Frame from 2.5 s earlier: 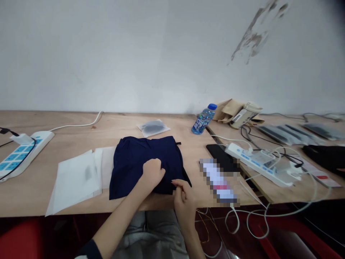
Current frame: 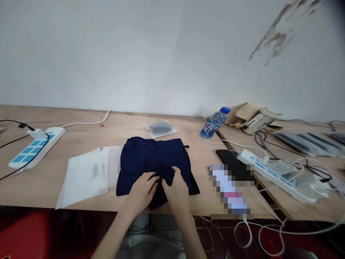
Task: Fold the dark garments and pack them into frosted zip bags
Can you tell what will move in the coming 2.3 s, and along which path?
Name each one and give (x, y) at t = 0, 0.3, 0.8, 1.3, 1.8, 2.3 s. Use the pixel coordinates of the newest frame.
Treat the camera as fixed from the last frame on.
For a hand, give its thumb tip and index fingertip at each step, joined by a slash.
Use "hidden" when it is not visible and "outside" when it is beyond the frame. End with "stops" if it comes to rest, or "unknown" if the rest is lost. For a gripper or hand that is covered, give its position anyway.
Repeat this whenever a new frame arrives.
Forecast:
dark navy garment: (160, 183) (150, 187) (148, 189) stops
left hand: (155, 181)/(160, 176) (148, 166)/(150, 165) (143, 169)/(145, 169) (137, 178)/(140, 174) (102, 171)/(96, 172) (102, 169)/(95, 170)
right hand: (165, 179)/(171, 166) (158, 194)/(151, 179) (151, 202)/(145, 192) (150, 184)/(154, 176) (149, 182)/(150, 173) (149, 181)/(151, 173)

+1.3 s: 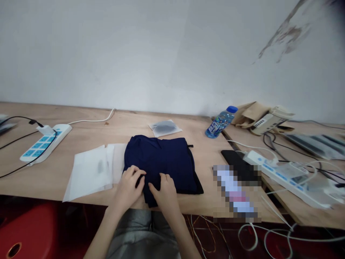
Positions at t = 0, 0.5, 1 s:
left hand: (140, 176)/(144, 172) (107, 168)/(101, 168) (107, 166)/(100, 166)

